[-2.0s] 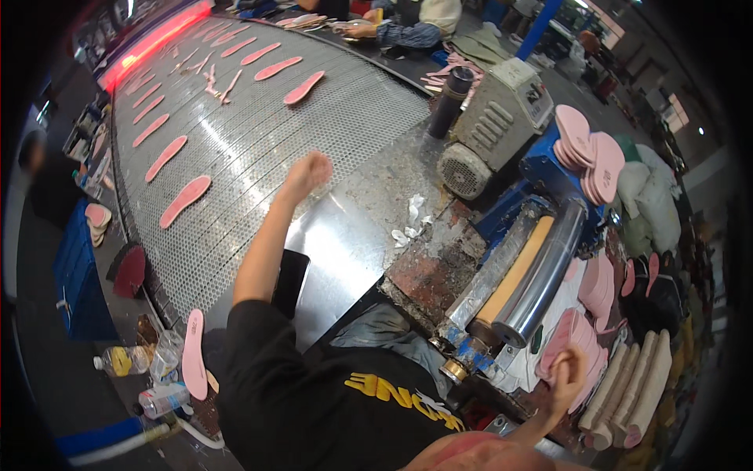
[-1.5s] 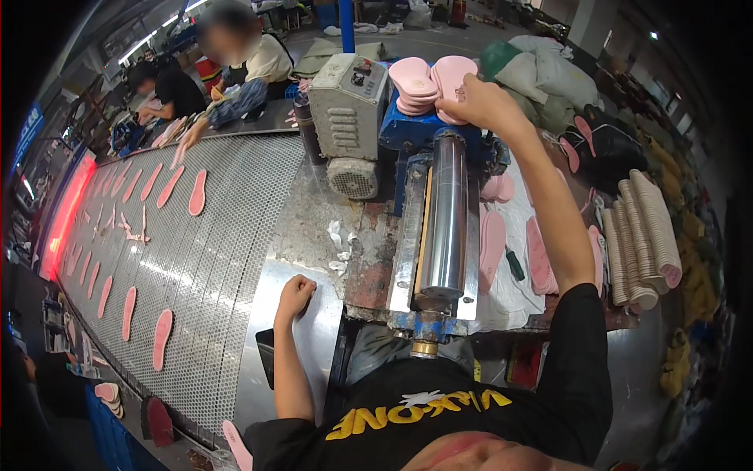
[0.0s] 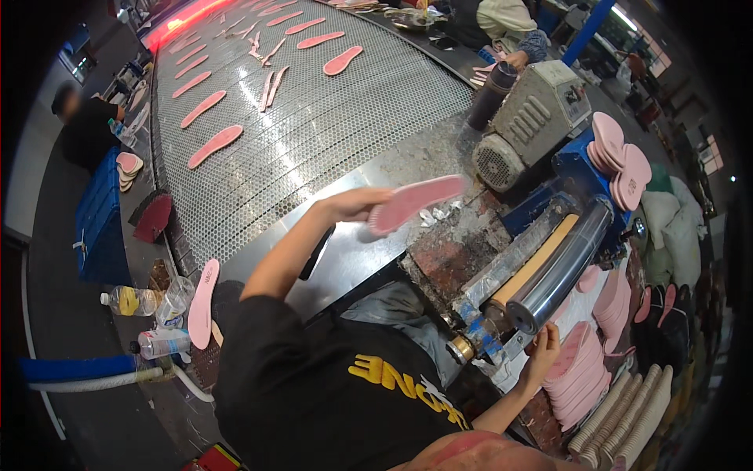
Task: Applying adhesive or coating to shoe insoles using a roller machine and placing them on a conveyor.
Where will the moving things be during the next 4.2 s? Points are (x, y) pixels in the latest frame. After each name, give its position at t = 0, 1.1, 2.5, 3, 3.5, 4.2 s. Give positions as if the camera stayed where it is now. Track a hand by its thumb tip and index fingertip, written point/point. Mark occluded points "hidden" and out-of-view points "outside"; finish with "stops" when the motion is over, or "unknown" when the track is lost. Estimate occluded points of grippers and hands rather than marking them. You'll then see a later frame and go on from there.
pink insole: (415, 203) (412, 88) stops
pink insole: hidden hidden (567, 285) (477, 183) (375, 208) (238, 152)
left hand: (394, 193)/(407, 196) (401, 210)/(398, 215) (502, 263)/(547, 219) (452, 195)/(472, 185) (368, 197)/(388, 198) (324, 187)/(330, 185)
right hand: (545, 325)/(541, 324) (534, 351)/(548, 348) (580, 326)/(576, 305) (571, 354)/(566, 348) (549, 347)/(545, 344) (528, 367)/(536, 375)

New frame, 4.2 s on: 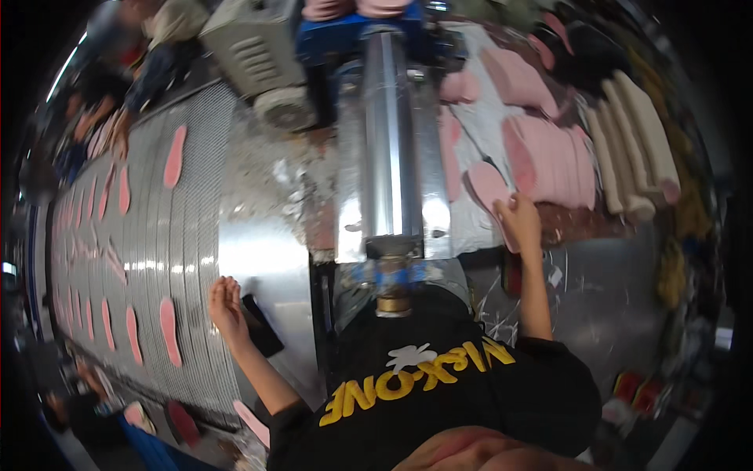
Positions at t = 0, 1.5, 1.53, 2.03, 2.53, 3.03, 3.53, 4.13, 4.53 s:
pink insole: (494, 200) (341, 148) (325, 148) (255, 205) (202, 296) (208, 342) (186, 339) stops
pink insole: outside outside outside outside outside outside outside (400, 113) (302, 114)
left hand: (218, 284)/(221, 275) (304, 173)/(327, 104) (295, 174)/(317, 107) (256, 223)/(262, 190) (208, 296)/(215, 277) (211, 335)/(218, 321) (264, 259)/(264, 244) (337, 148)/(348, 81) (260, 160)/(267, 103)
right hand: (503, 204)/(516, 200) (457, 155)/(434, 156) (457, 156)/(433, 160) (490, 166)/(476, 176) (488, 162)/(477, 170) outside (541, 5)/outside (482, 105)/(473, 100) (456, 110)/(443, 117)

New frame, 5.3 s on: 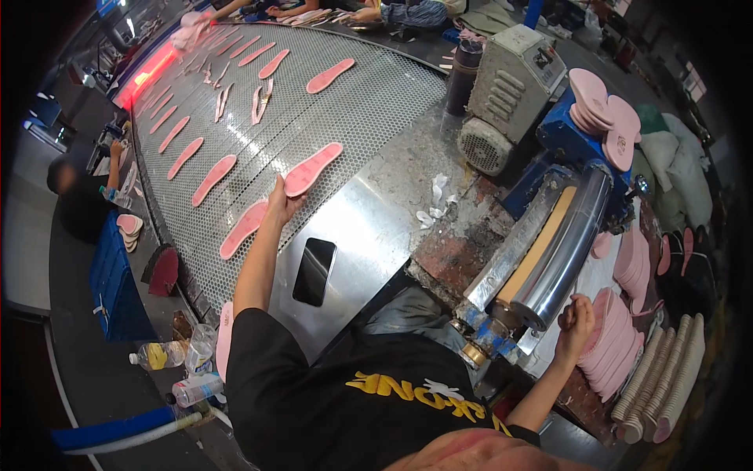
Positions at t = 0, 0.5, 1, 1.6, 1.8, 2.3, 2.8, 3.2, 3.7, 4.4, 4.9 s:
pink insole: (313, 168) (347, 97) stops
pink insole: hidden hidden (595, 325) (556, 381) (512, 385) (593, 327) (593, 263) (535, 140) (379, 158) (260, 247) (261, 233)
left hand: (282, 173)/(301, 175) (302, 129)/(313, 137) (371, 199)/(368, 205) (380, 213)/(378, 214) (378, 215)/(378, 215) (469, 203)/(482, 183) (511, 223)/(560, 188) (459, 139)/(491, 113) (380, 178)/(384, 147) (258, 249)/(272, 246) (248, 224)/(247, 228)
right hand: (582, 299)/(574, 299) (572, 346)/(569, 342) (590, 349)/(596, 353) (592, 368)/(590, 364) (541, 364)/(536, 358) (577, 348)/(593, 328) (594, 281)/(592, 270) (620, 293)/(590, 293) (596, 300)/(577, 307) (648, 244)/(648, 233) (616, 136)/(637, 132)

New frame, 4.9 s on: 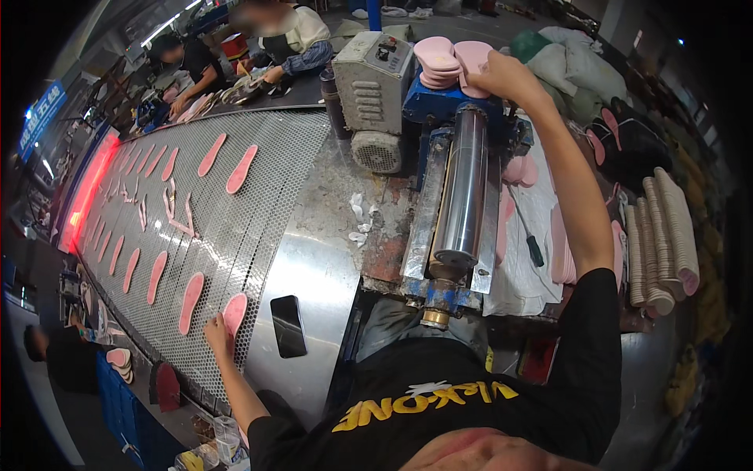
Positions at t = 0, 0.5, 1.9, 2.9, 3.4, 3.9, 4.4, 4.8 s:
pink insole: (234, 318) (246, 325) (248, 304) stops
pink insole: (474, 67) (575, 167) (303, 240) (389, 143) stops
small stack of pink insoles: (508, 222) (508, 222) (508, 222) (508, 222) (499, 222) (502, 222) (517, 223) (517, 235)
left hand: (219, 315)/(220, 319) (238, 313)/(234, 314) (282, 257)/(308, 252) (297, 226)/(303, 243) (301, 226)/(307, 249) (304, 226)/(311, 247) stops
right hand: (475, 75)/(494, 60) (619, 178)/(610, 163) (527, 228)/(518, 229) (513, 270)/(514, 276) (480, 226)/(508, 217) (479, 225)/(510, 203) (502, 230)/(511, 213) (510, 231)/(528, 231)

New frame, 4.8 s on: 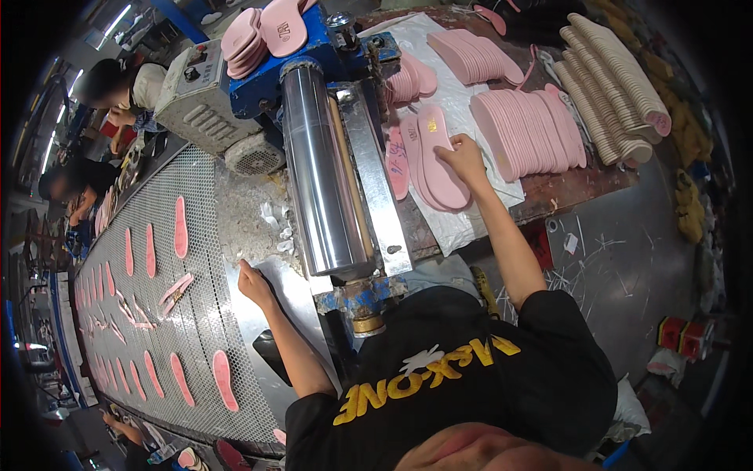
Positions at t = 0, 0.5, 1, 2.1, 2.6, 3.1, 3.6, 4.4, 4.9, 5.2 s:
small stack of pink insoles: (437, 159) (431, 162) (434, 160) (417, 153) (427, 165) (467, 181) (500, 210) (479, 175) (450, 201) (475, 258)
pink insole with handwritten numbers: (398, 162) (398, 162) (398, 162) (398, 162) (398, 162) (398, 162) (398, 162) (429, 168) (415, 163) hidden
left hand: (241, 261)/(257, 276) (242, 260)/(257, 275) (243, 259)/(256, 274) (245, 258)/(257, 273) (246, 258)/(257, 272) (328, 285)/(327, 285) (415, 216)/(401, 200) (461, 212)/(454, 184) (447, 205)/(445, 193) (468, 275)/(469, 254)
right hand: (432, 153)/(454, 141) (425, 162)/(448, 143) (432, 153)/(444, 138) (417, 178)/(433, 150) (417, 159)/(432, 147) (475, 156)/(460, 154) (523, 174)/(494, 159) (507, 190)/(487, 183) (493, 254)/(493, 252) (496, 228)/(492, 202)

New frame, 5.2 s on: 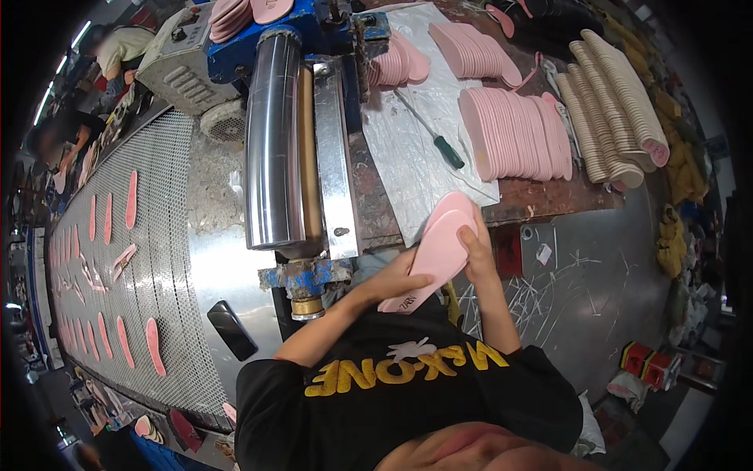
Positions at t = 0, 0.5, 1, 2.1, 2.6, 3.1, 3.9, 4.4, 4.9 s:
small stack of pink insoles: (435, 253) (416, 217) (411, 152) (408, 161) stops
pink insole: hidden hidden hidden (468, 133) (346, 100) (238, 156) (176, 319) (181, 339) (172, 342)
left hand: (429, 270)/(433, 248) (421, 278)/(406, 266) (353, 303)/(350, 299) (261, 239)/(265, 237) (261, 178)/(259, 107) (216, 199)/(218, 140) (177, 320)/(181, 305) (181, 344)/(186, 334) (177, 324)/(177, 319)
right hand: (463, 225)/(464, 199) (441, 231)/(436, 218) (430, 185)/(451, 164) (512, 155)/(514, 138) (436, 89)/(416, 79) (380, 125)/(363, 131) (421, 120)/(409, 123) (231, 1)/outside outside

